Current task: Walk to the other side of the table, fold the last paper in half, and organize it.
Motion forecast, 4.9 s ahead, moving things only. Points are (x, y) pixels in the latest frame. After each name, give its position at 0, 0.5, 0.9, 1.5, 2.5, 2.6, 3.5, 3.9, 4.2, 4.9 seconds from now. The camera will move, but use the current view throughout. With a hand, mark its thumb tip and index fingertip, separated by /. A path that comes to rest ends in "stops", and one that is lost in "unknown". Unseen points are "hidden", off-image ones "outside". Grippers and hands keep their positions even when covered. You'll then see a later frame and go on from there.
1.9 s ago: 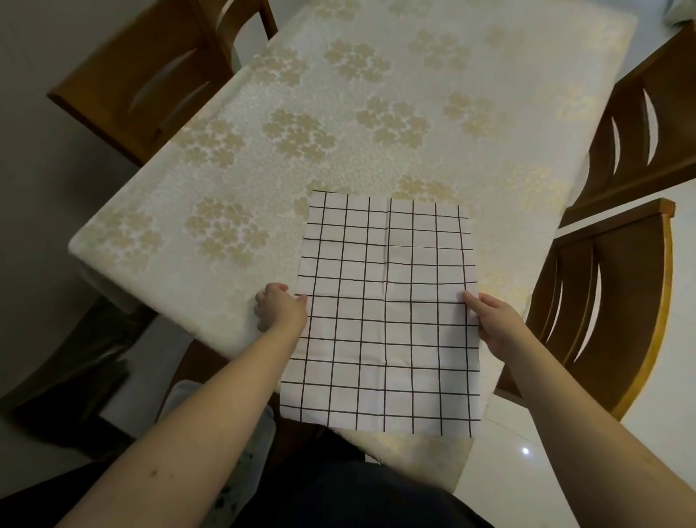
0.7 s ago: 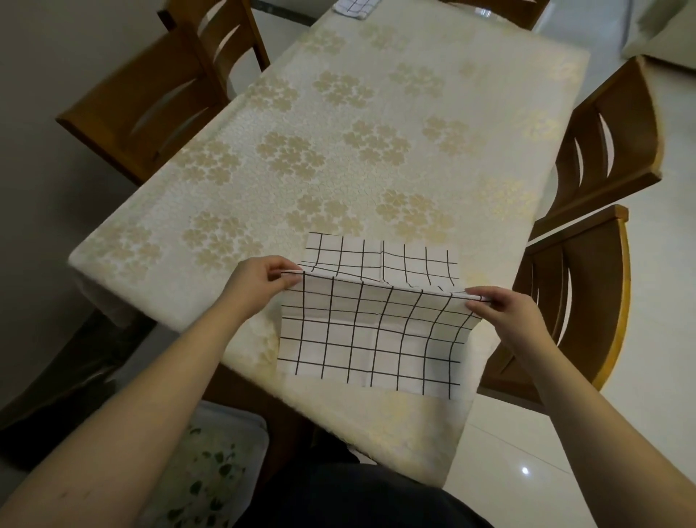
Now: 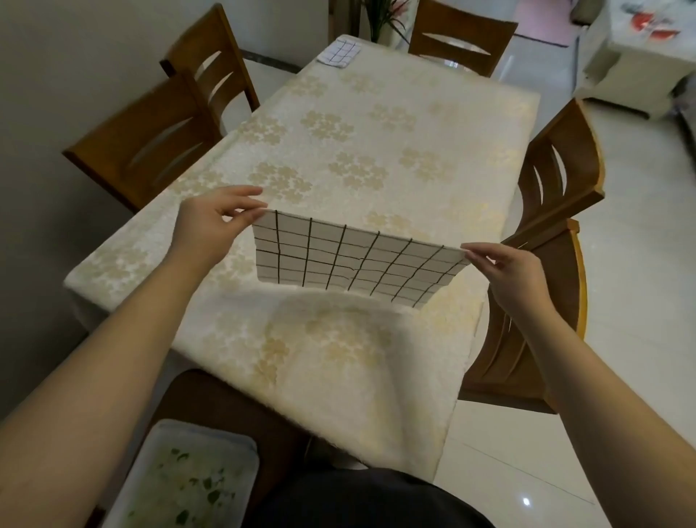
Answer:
white grid-patterned cloth sheet: (353, 257) (363, 309) (365, 307) (366, 311) (363, 310) (361, 309) (393, 309) (396, 317) stops
left hand: (261, 211)/(264, 203) (275, 333)/(276, 325) (270, 331)/(264, 329) (287, 327)/(280, 332) (280, 336)/(271, 332) (278, 337)/(270, 333) (375, 324)/(373, 322) (433, 343)/(424, 340) (387, 332)/(379, 306) (389, 334)/(376, 304)
right hand: (468, 256)/(463, 246) (432, 369)/(426, 359) (373, 357)/(373, 327) (348, 347)/(357, 317) (343, 328)/(351, 307) (344, 329)/(350, 306) (394, 332)/(394, 316) (450, 337)/(438, 341) (446, 331)/(447, 321) (394, 340)/(395, 314)

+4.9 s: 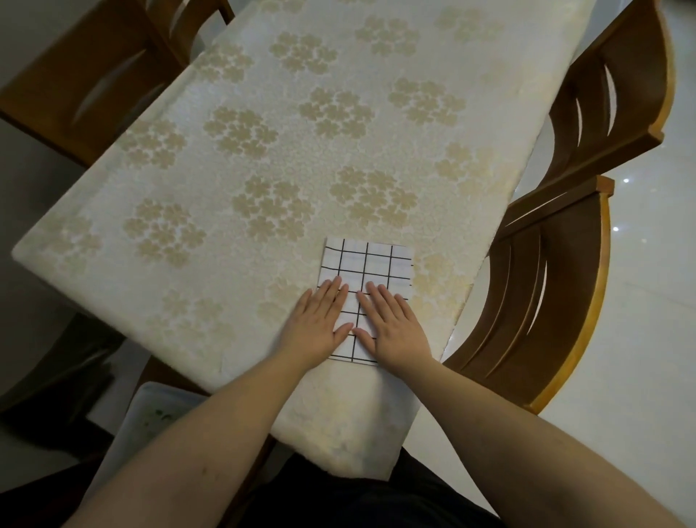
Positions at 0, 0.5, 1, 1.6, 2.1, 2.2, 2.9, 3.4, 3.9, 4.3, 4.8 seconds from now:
white grid-patterned cloth sheet: (363, 298) (363, 298) (363, 298) (363, 298) (361, 301) (361, 300) (357, 329) stops
left hand: (349, 322)/(340, 284) (342, 331)/(317, 281) (317, 354)/(305, 311) (316, 272)/(313, 261) (335, 244)/(328, 242) (334, 244)/(328, 243) (308, 317)/(309, 312) (305, 344)/(311, 343) (335, 335)/(325, 296) (332, 341)/(323, 299) (332, 347)/(304, 294)
right hand: (357, 327)/(364, 295) (373, 325)/(388, 287) (374, 325)/(387, 286) (378, 322)/(387, 286) (381, 319)/(388, 287) (385, 317)/(391, 285) (398, 306)/(394, 285) (405, 352)/(394, 347) (373, 316)/(368, 288) (348, 330)/(350, 301) (378, 322)/(385, 291)

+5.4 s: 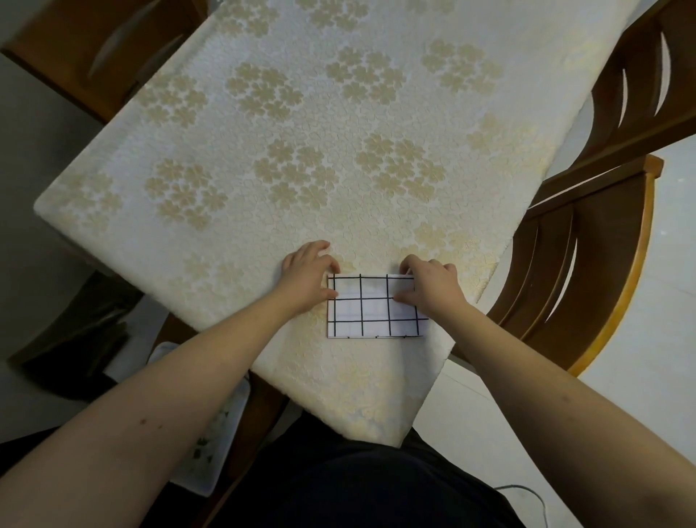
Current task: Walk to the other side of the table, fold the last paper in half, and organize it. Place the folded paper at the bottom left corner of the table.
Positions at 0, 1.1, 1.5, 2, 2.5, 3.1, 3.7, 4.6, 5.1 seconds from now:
white grid-patterned cloth sheet: (375, 306) (371, 328) (383, 356) (363, 461) outside outside outside outside outside
left hand: (337, 293)/(336, 270) (323, 303)/(325, 302) (328, 351)/(333, 347) (304, 435)/(300, 425) outside/(369, 518) outside outside outside outside
right hand: (395, 292)/(403, 272) (408, 311)/(418, 334) (422, 328)/(421, 344) (415, 441)/(413, 444) outside outside outside outside outside

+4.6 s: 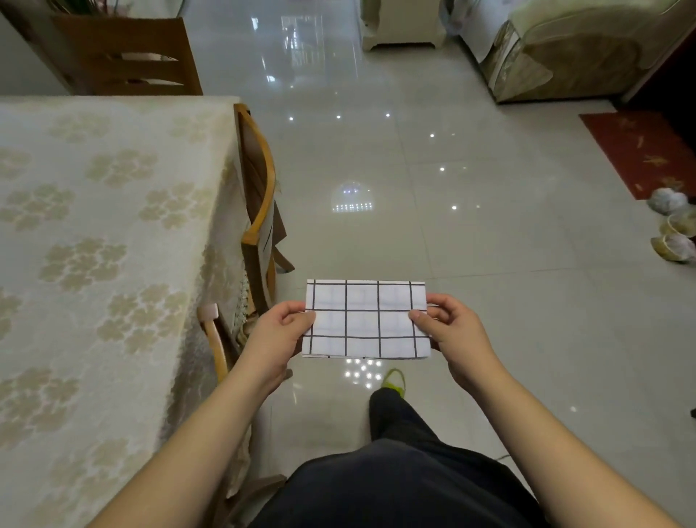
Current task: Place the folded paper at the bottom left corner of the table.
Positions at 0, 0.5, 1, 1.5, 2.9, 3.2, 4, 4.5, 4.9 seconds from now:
white grid-patterned cloth sheet: (365, 319) (399, 208) (350, 140) (315, 87) (245, 0) outside outside outside outside
left hand: (315, 314)/(315, 306) (358, 205)/(351, 196) (314, 141)/(308, 137) (284, 89)/(279, 87) (223, 12)/(215, 13) outside outside outside outside
right hand: (411, 314)/(417, 300) (437, 201)/(440, 192) (379, 130)/(380, 125) (340, 75)/(341, 71) outside outside outside outside outside

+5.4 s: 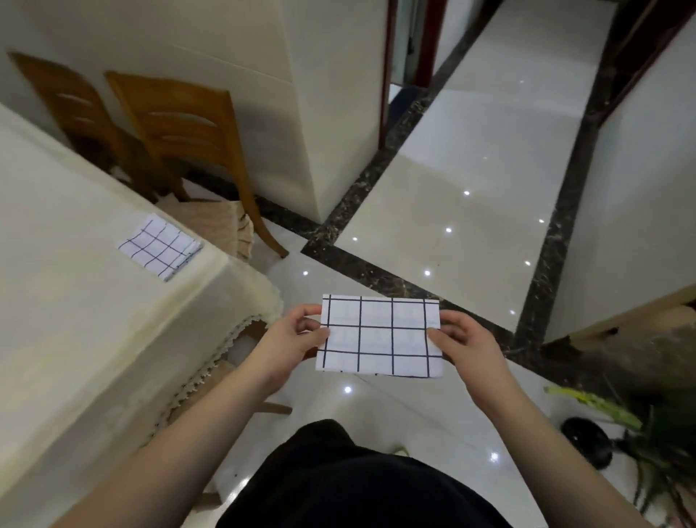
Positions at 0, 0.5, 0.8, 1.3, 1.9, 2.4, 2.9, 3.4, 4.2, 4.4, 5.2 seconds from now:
white grid-patterned cloth sheet: (380, 335) (302, 254) (259, 231) (214, 211) (183, 204) (166, 234) (155, 241) stops
left hand: (328, 332)/(330, 313) (260, 267)/(257, 252) (221, 248)/(215, 236) (182, 232)/(171, 228) (173, 228)/(161, 235) (176, 255)/(163, 268) (176, 255)/(168, 274) (179, 256)/(166, 277) (160, 245)/(149, 272) (168, 249)/(156, 277) (193, 250)/(175, 285)
right hand: (430, 331)/(430, 316) (337, 234)/(334, 223) (290, 207)/(286, 197) (233, 182)/(228, 178) (182, 180)/(174, 181) (145, 210)/(137, 213) (127, 230)/(119, 234) (135, 233)/(126, 239) (139, 246)/(133, 264) (161, 254)/(147, 270) (156, 245)/(127, 259)

